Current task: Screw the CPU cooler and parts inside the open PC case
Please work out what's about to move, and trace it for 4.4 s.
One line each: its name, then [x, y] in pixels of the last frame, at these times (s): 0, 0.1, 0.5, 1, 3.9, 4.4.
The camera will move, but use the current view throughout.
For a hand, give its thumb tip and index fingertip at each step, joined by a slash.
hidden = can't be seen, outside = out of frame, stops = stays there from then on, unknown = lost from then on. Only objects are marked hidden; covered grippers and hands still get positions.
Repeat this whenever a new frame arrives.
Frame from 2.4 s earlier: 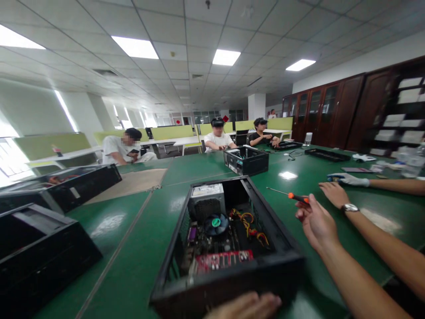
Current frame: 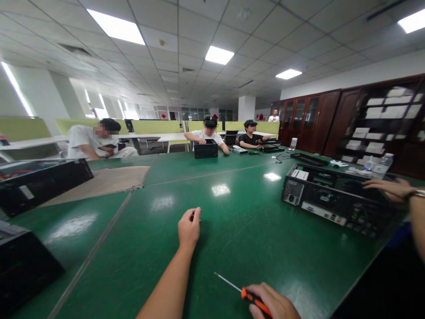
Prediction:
orange and black screwdriver: hidden hidden hidden [276, 268] [329, 318] outside
open PC case with teal fan: [335, 200] [335, 200] [234, 188] [239, 195] [202, 225] [206, 152]
left hand: [199, 209]/[201, 212] [196, 208]/[198, 208] [233, 193]/[228, 183] [236, 205]/[225, 207] [212, 269]/[235, 250] [209, 221]/[204, 216]

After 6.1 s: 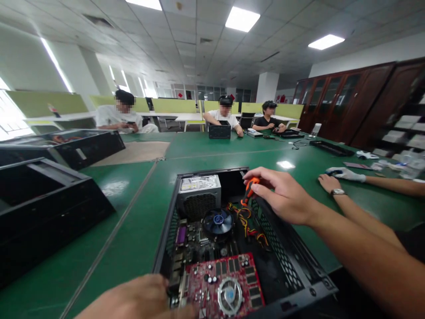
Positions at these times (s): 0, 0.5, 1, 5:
orange and black screwdriver: [249, 191] [250, 208] [248, 207] hidden
open PC case with large red graphics card: [225, 175] [207, 149] stops
right hand: [255, 187]/[245, 181] [251, 201]/[241, 200] [252, 203]/[242, 201] unknown

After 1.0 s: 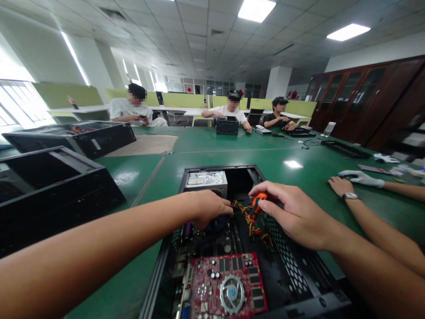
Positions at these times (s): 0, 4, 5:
orange and black screwdriver: [256, 206] hidden [273, 254]
open PC case with teal fan: [227, 126] [227, 126] [251, 171]
left hand: [201, 228]/[234, 223] [215, 190]/[214, 190] [255, 185]/[251, 168]

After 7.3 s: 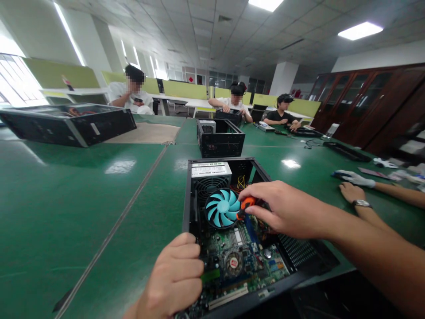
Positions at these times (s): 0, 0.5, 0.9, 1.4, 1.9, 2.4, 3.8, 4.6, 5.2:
orange and black screwdriver: [244, 207] [213, 210] [222, 191] [227, 182] [229, 178] [245, 188] [242, 224] [257, 249] [276, 256]
open PC case with teal fan: [242, 230] [238, 226] [236, 209] [217, 153] [214, 132] stops
open PC case with yellow-labelled power supply: [228, 116] [228, 116] [228, 116] [228, 116] [228, 116] [228, 116] [228, 116] [228, 116] [261, 170]
left hand: [216, 298]/[178, 312] [198, 278]/[197, 300] unknown
right hand: [243, 212]/[238, 208] [228, 215]/[219, 211] [318, 196]/[301, 205] [214, 175]/[218, 173] [210, 170]/[213, 166] [219, 180]/[223, 175] [235, 231]/[230, 214] [276, 246]/[276, 245] [347, 201]/[331, 199]

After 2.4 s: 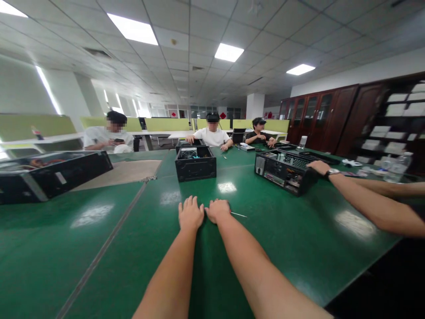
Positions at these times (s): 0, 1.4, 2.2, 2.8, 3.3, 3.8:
orange and black screwdriver: [235, 214] [227, 261] [246, 289] [270, 292] [338, 242] [232, 224]
open PC case with yellow-labelled power supply: [289, 170] [289, 170] [289, 170] [246, 192] [242, 236] [229, 275]
left hand: [201, 204]/[197, 199] [201, 220]/[192, 235] [222, 219]/[212, 231] [268, 217]/[253, 203] [224, 305]/[212, 291] outside
right hand: [206, 210]/[210, 204] [220, 271]/[212, 251] [268, 280]/[266, 278] [323, 210]/[311, 211] [369, 235]/[368, 219] [239, 220]/[227, 212]

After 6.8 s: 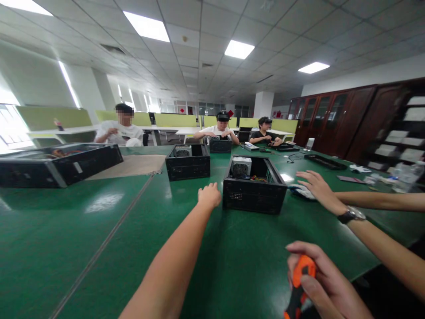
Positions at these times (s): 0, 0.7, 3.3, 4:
orange and black screwdriver: [299, 288] [276, 275] [228, 245] [261, 297]
open PC case with large red graphics card: [254, 185] [255, 184] [200, 250] [180, 153]
left hand: [222, 191]/[218, 184] [246, 185]/[237, 184] outside/[253, 308] [199, 209]/[201, 206]
right hand: [303, 267]/[288, 250] [281, 252]/[275, 248] [255, 255]/[234, 237] [251, 289]/[247, 290]

